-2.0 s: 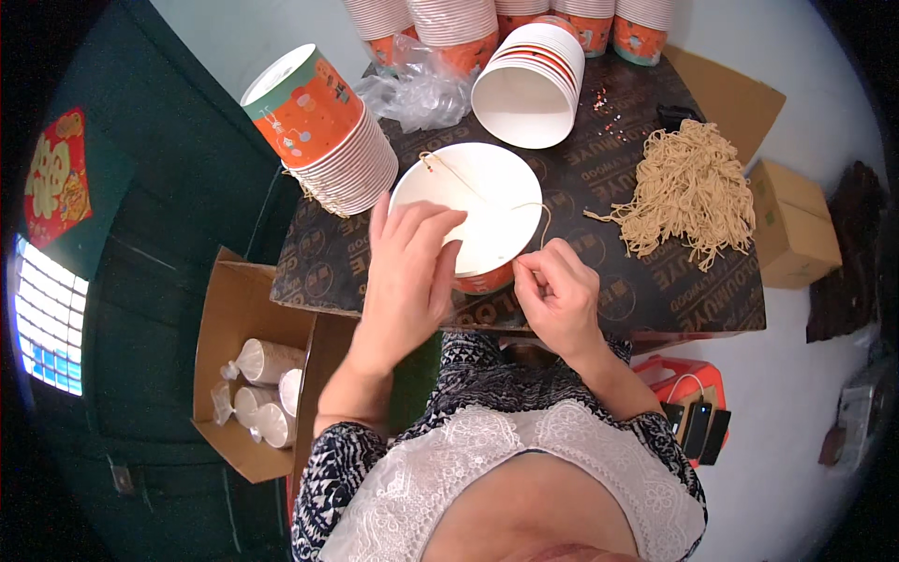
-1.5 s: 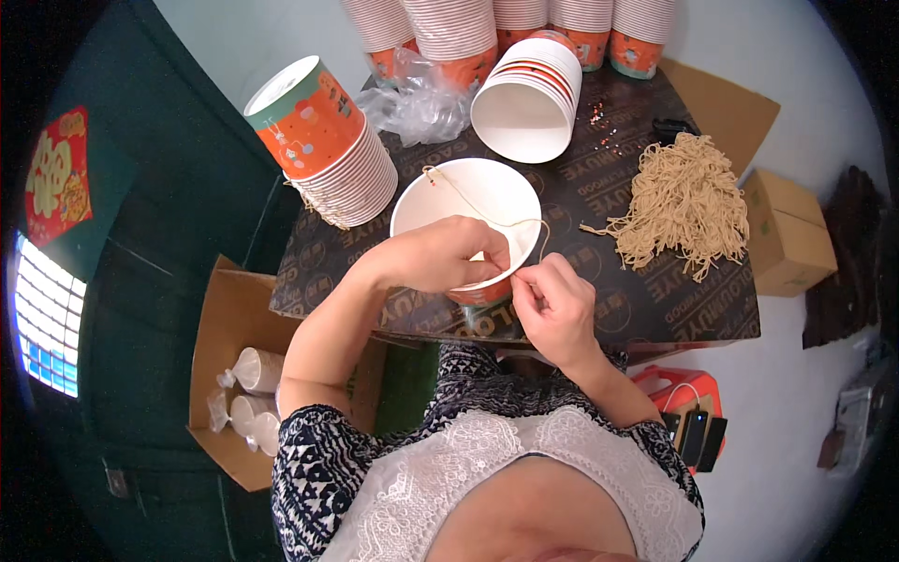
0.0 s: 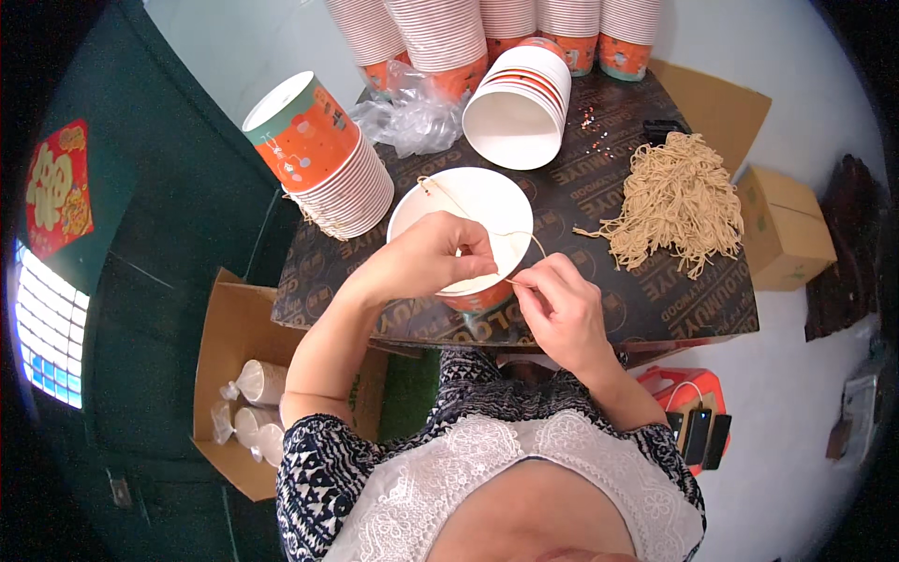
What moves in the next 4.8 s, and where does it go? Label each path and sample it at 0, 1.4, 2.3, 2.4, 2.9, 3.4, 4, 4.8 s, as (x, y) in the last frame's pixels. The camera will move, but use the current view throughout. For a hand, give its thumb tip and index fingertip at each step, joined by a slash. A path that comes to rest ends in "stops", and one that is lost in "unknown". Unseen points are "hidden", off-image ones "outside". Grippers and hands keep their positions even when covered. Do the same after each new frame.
tan twine string: (520, 233) (520, 242) (519, 259) (520, 257) (518, 267) (523, 241) (515, 240) (516, 250)
left hand: (488, 275)/(486, 272) (513, 254)/(506, 260) (515, 264)/(511, 262) (515, 265)/(510, 262) (520, 260)/(512, 259) (517, 273)/(515, 258) (507, 253)/(506, 241) (510, 256)/(504, 252)
right hand: (520, 286)/(522, 280) (534, 275)/(528, 264) (541, 235)/(537, 225) (542, 247)/(540, 238) (527, 272)/(536, 268) (536, 255)/(540, 250) (526, 253)/(525, 246) (522, 262)/(529, 256)

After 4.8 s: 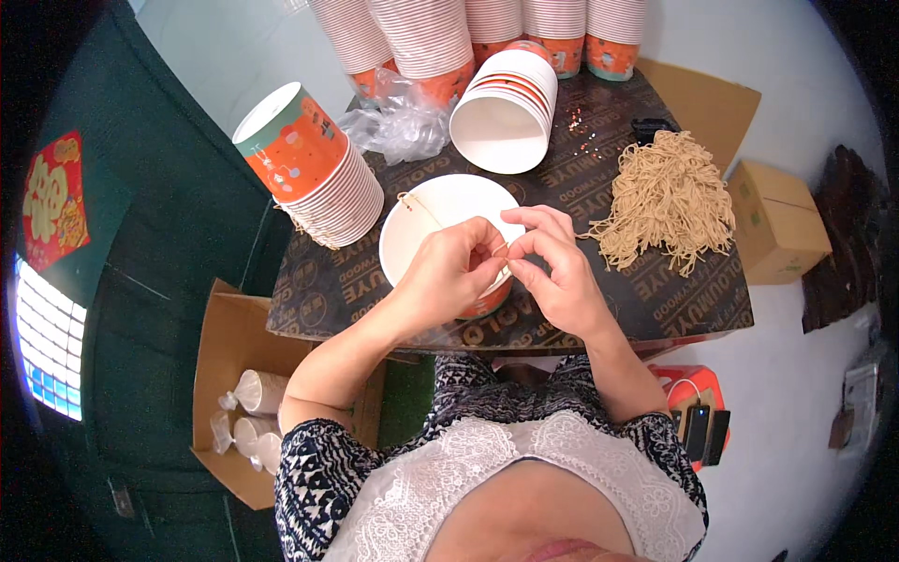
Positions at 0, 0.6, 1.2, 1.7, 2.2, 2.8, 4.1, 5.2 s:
tan twine string: (504, 254) (499, 275) (497, 278) (497, 279) (505, 278) (500, 279) (492, 297) (496, 288)
left hand: (498, 261)/(493, 257) (493, 266)/(488, 270) (482, 260)/(474, 266) (487, 261)/(478, 262) (493, 278)/(494, 272) (488, 281)/(482, 275) (486, 303)/(485, 298) (486, 305)/(487, 299)
right hand: (510, 267)/(517, 260) (517, 291)/(525, 284) (521, 302)/(526, 295) (517, 301)/(522, 292) (516, 289)/(521, 280) (506, 295)/(514, 288) (500, 302)/(505, 293) (502, 299)/(504, 298)

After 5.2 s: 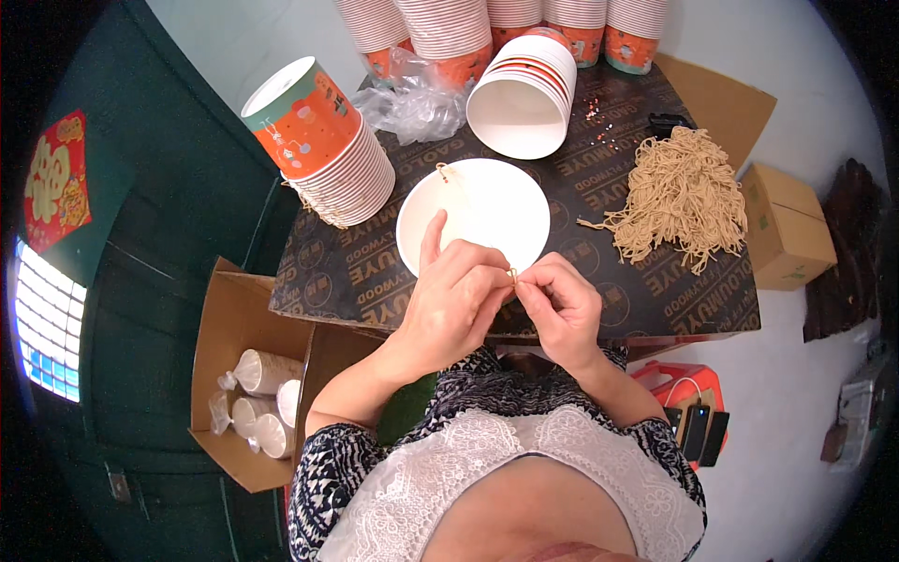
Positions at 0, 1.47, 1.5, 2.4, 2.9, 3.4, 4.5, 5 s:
orange paper bucket with white inside: (473, 219) (475, 232) (464, 236) (203, 111) (278, 93) (307, 109) (300, 116) (300, 116)
tan twine string: (511, 274) (468, 276) (469, 273) (253, 165) hidden hidden hidden hidden
left hand: (501, 291)/(503, 285) (398, 243)/(397, 259) (386, 245)/(384, 260) (226, 81)/(224, 73) (326, 100)/(317, 73) (296, 90)/(271, 78) (467, 172)/(456, 158) (470, 176)/(463, 170)
right hand: (516, 286)/(519, 285) (478, 341)/(485, 337) (478, 344)/(485, 339) (579, 281)/(581, 286) (568, 286)/(571, 288) (562, 287)/(565, 288) (555, 132)/(576, 128) (581, 119)/(589, 116)

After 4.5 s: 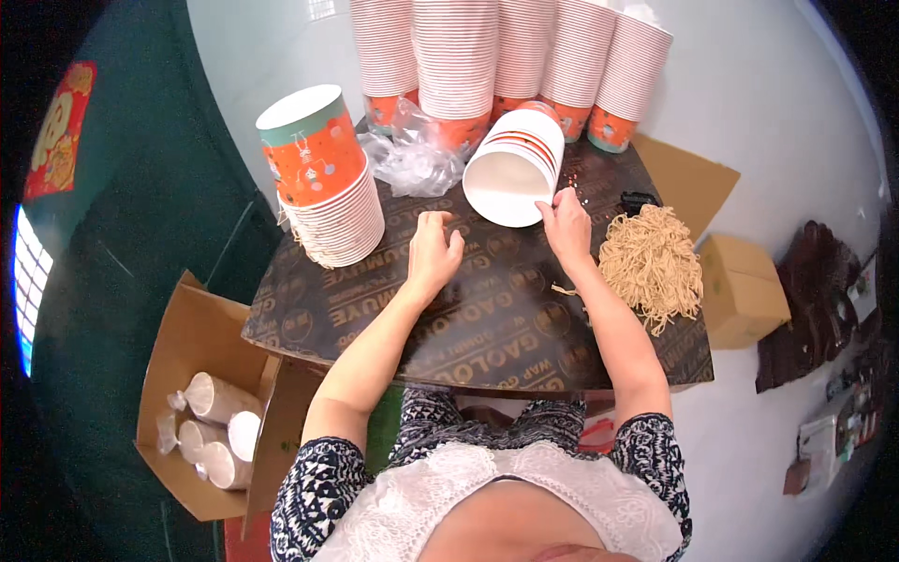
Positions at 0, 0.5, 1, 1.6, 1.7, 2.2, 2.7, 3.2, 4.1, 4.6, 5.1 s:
orange paper bucket with white inside: (508, 185) (516, 186) (514, 188) (524, 188) (520, 190) (505, 206) (500, 248) (496, 316) (520, 313) (508, 320) (490, 295)
left hand: (454, 232)/(445, 217) (455, 235)/(449, 228) (458, 239)/(454, 235) (461, 242)/(459, 243) (462, 243)/(459, 244) (483, 241)/(479, 238) (479, 253)/(490, 237) (468, 299)/(481, 290) (507, 294)/(512, 299) (516, 332)/(514, 335) (510, 313)/(511, 317)
right hand: (538, 203)/(557, 201) (562, 193)/(569, 191) (563, 202)/(569, 202) (560, 193)/(574, 192) (561, 197)/(571, 196) (549, 234)/(550, 197) (531, 293)/(523, 279) (526, 285)/(517, 252) (533, 312)/(540, 295) (528, 334)/(537, 320) (522, 331)/(529, 312)

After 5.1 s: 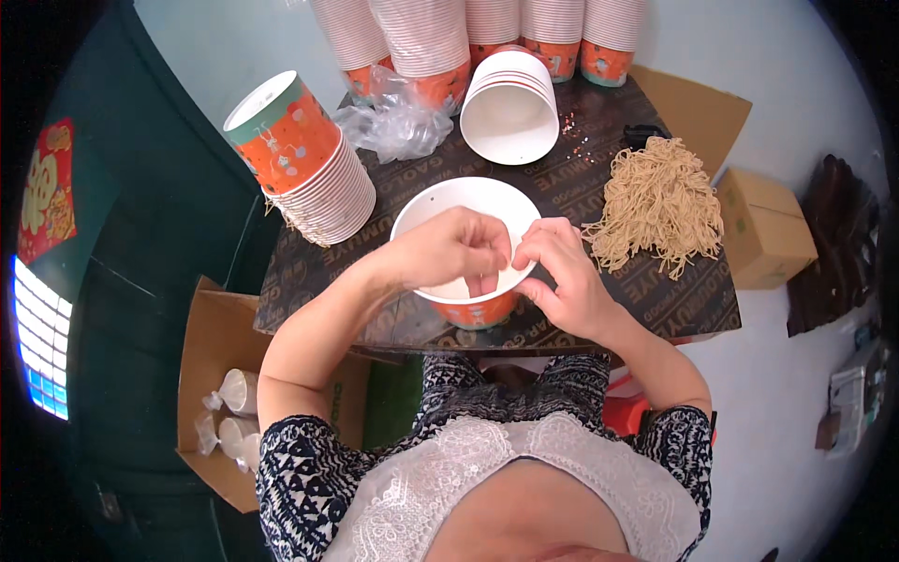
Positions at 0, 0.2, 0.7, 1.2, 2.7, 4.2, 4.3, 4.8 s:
orange paper bucket with white inside: (468, 253) (468, 241) (469, 238) (468, 237) (470, 233) (487, 233) (483, 235) (465, 249)
left hand: (502, 269)/(504, 273) (496, 254)/(496, 260) (495, 281)/(491, 286) (487, 256)/(494, 262) (490, 267)/(493, 266) (483, 321)/(488, 308) (488, 317)/(493, 306) (501, 306)/(497, 299)
right hand: (519, 286)/(522, 266) (517, 281)/(519, 263) (513, 284)/(516, 266) (517, 272)/(516, 259) (505, 268)/(512, 253) (531, 270)/(521, 281) (529, 274)/(519, 284) (517, 290)/(513, 301)

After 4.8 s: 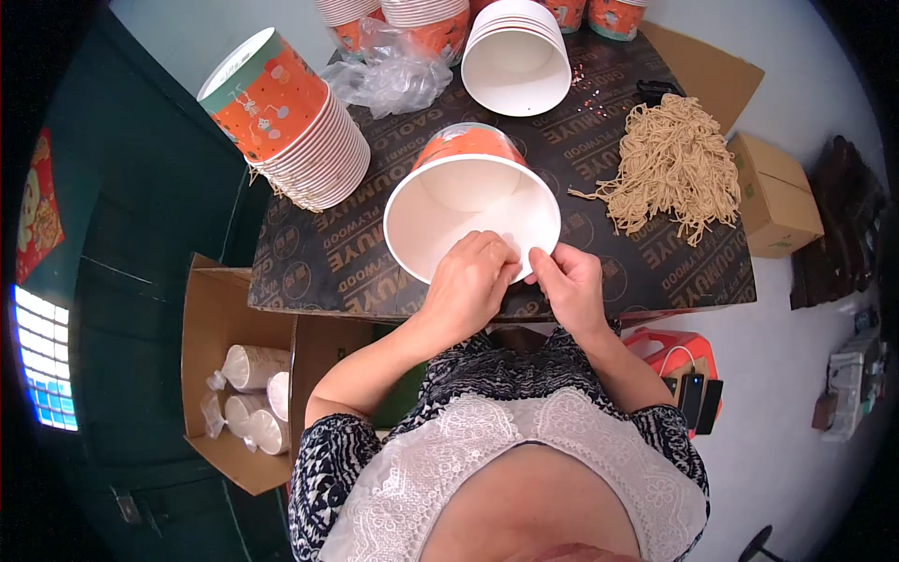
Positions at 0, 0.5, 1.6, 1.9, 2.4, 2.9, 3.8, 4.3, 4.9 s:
orange paper bucket with white inside: (472, 208) (455, 231) (465, 190) stops
tan twine string: (583, 195) (583, 195) (583, 195) (583, 195) (583, 195) (583, 195) (583, 195) (590, 193) (616, 159)
left hand: (512, 270)/(508, 263) (511, 275)/(504, 270) (504, 178)/(503, 183) (529, 176)/(530, 179) (545, 183)/(548, 187) (481, 215)/(490, 214) (412, 253)/(425, 254) (409, 258)/(422, 265) (417, 261)/(428, 266)
right hand: (530, 253)/(525, 264) (524, 260)/(528, 276) (537, 174)/(544, 183) (538, 193)/(546, 173) (558, 185)/(569, 181) (602, 72)/(601, 70) (625, 181)/(625, 178) (599, 184)/(600, 185) (600, 162)/(607, 156)

